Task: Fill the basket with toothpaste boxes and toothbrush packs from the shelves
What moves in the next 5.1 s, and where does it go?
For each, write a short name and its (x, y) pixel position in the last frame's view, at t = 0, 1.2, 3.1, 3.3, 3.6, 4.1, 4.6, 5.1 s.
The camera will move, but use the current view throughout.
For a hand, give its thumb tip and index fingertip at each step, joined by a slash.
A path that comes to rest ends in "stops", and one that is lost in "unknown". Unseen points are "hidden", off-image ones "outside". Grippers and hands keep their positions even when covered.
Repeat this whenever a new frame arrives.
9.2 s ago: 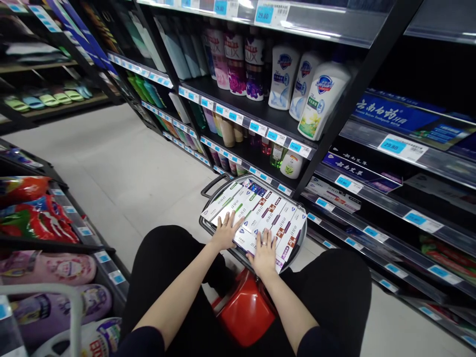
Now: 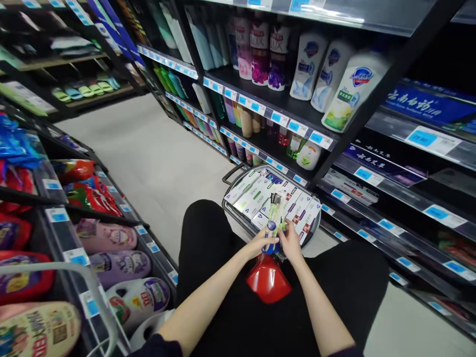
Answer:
right hand: (280, 229)/(282, 219) (292, 223)/(293, 223) (299, 222)/(300, 220) (299, 221)/(298, 220) (299, 221)/(300, 220) (293, 222)/(293, 222) (283, 227)/(285, 226) (276, 230)/(279, 225)

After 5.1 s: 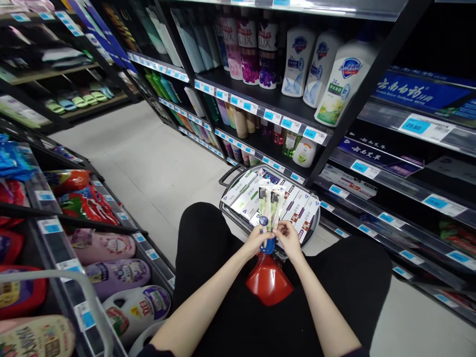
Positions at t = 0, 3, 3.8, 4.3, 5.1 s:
left hand: (277, 233)/(276, 232) (274, 230)/(274, 226) (277, 228)/(276, 225) (276, 228)/(275, 224) (275, 225)/(274, 218)
right hand: (274, 229)/(277, 224) (274, 227)/(273, 221) (275, 226)/(276, 222) (275, 225)/(277, 222) (285, 219)/(289, 216)

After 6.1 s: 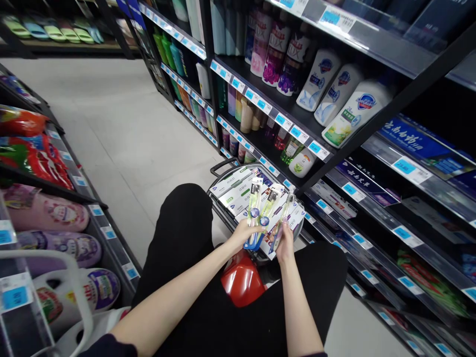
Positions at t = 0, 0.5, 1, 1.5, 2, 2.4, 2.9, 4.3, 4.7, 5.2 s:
bunch of toothbrush packs: (258, 214) (260, 218) (261, 225) (263, 229) (262, 224) (260, 220) (259, 219) (264, 220) (261, 220) (265, 221)
green and blue toothbrush pack: (280, 224) (274, 223) (270, 230) (270, 232) (271, 229) (271, 227) (270, 226) hidden (300, 231) hidden
right hand: (283, 222)/(278, 224) (268, 227)/(271, 224) stops

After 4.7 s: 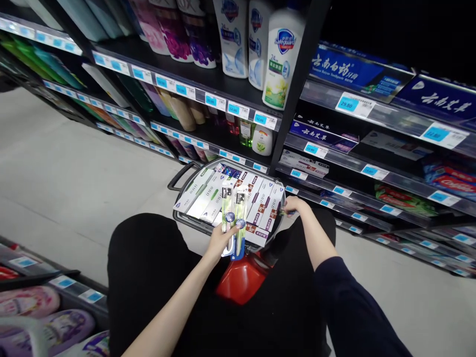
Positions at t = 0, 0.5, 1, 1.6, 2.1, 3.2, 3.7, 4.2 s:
green toothbrush pack: hidden hidden hidden (252, 228) (260, 226) (260, 222) (262, 221) hidden
left hand: (241, 226)/(237, 224) (245, 226)/(240, 226) (245, 226)/(241, 225) (250, 233)/(248, 231) (244, 232)/(251, 224) (245, 241)/(250, 228) (243, 239)/(251, 228) (248, 236)/(248, 226)
right hand: (285, 213)/(284, 207) (278, 220)/(277, 213) (285, 199)/(285, 199) (260, 201)/(262, 202) (273, 192)/(274, 196) (281, 194)/(275, 190) (285, 190)/(283, 195) unknown

